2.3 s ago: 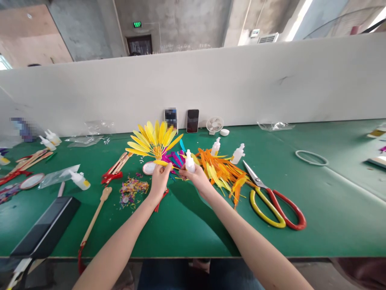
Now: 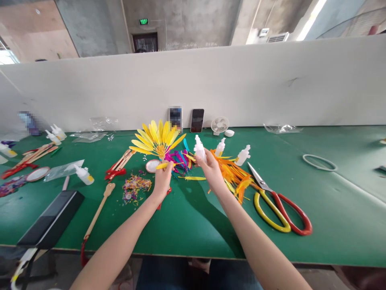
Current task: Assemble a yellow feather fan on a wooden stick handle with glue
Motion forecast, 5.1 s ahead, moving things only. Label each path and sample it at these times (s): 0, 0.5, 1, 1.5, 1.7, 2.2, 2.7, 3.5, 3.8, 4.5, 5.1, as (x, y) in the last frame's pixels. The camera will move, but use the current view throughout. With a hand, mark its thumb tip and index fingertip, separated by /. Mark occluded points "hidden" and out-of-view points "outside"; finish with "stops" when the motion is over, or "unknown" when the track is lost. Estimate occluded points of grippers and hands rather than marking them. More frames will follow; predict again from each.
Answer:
yellow feather fan with wooden handle: (160, 147) (163, 150) (165, 150) (166, 149) (166, 149) (167, 150) stops
white glue bottle: (200, 150) (201, 157) (198, 159) (199, 160) (197, 160) (200, 157) (197, 160) stops
single yellow feather: (163, 166) (165, 167) (166, 168) (167, 169) (165, 168) (167, 169) stops
left hand: (172, 161)/(172, 170) (175, 164)/(174, 172) (175, 168)/(174, 174) (175, 169)/(174, 175) (175, 169)/(173, 175) (178, 167)/(176, 174) stops
right hand: (196, 156)/(198, 151) (197, 156)/(204, 157) (196, 157)/(198, 160) (196, 157)/(198, 161) (195, 157)/(199, 159) (199, 154)/(199, 156) (196, 157)/(194, 159) (196, 155)/(194, 158) (196, 157)/(195, 160) (198, 157)/(197, 159) (198, 156)/(195, 157)

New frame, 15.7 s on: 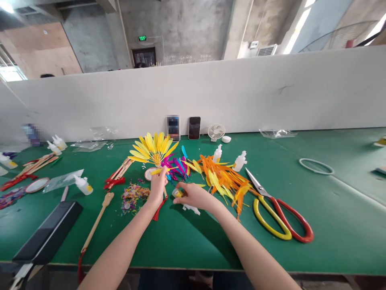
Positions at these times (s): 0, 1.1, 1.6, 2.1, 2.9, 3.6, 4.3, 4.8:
yellow feather fan with wooden handle: (155, 155) (171, 155) (167, 153) (176, 159) (180, 158) stops
white glue bottle: (185, 200) (191, 193) stops
single yellow feather: (158, 172) (178, 173) (200, 162) (200, 162) (201, 161) (203, 160) stops
left hand: (167, 165)/(164, 174) (182, 174)/(178, 180) (170, 168)/(165, 172) (177, 175)/(174, 172) (183, 174)/(177, 174) stops
right hand: (173, 202)/(175, 194) (182, 176)/(180, 179) (194, 165)/(198, 170) (195, 164)/(199, 171) (196, 163)/(201, 170) (197, 163)/(203, 169) (198, 162)/(206, 166) (202, 161)/(211, 159)

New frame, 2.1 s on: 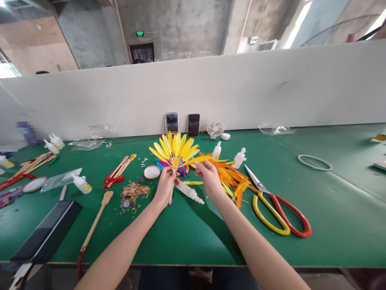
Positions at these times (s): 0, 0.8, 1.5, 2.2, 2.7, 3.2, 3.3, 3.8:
right hand: (194, 162)/(199, 168) (196, 161)/(200, 168) (197, 161)/(203, 167) (197, 160)/(206, 164) (202, 159)/(211, 157) (200, 159)/(212, 152) (199, 159)/(210, 153) (194, 161)/(195, 163)

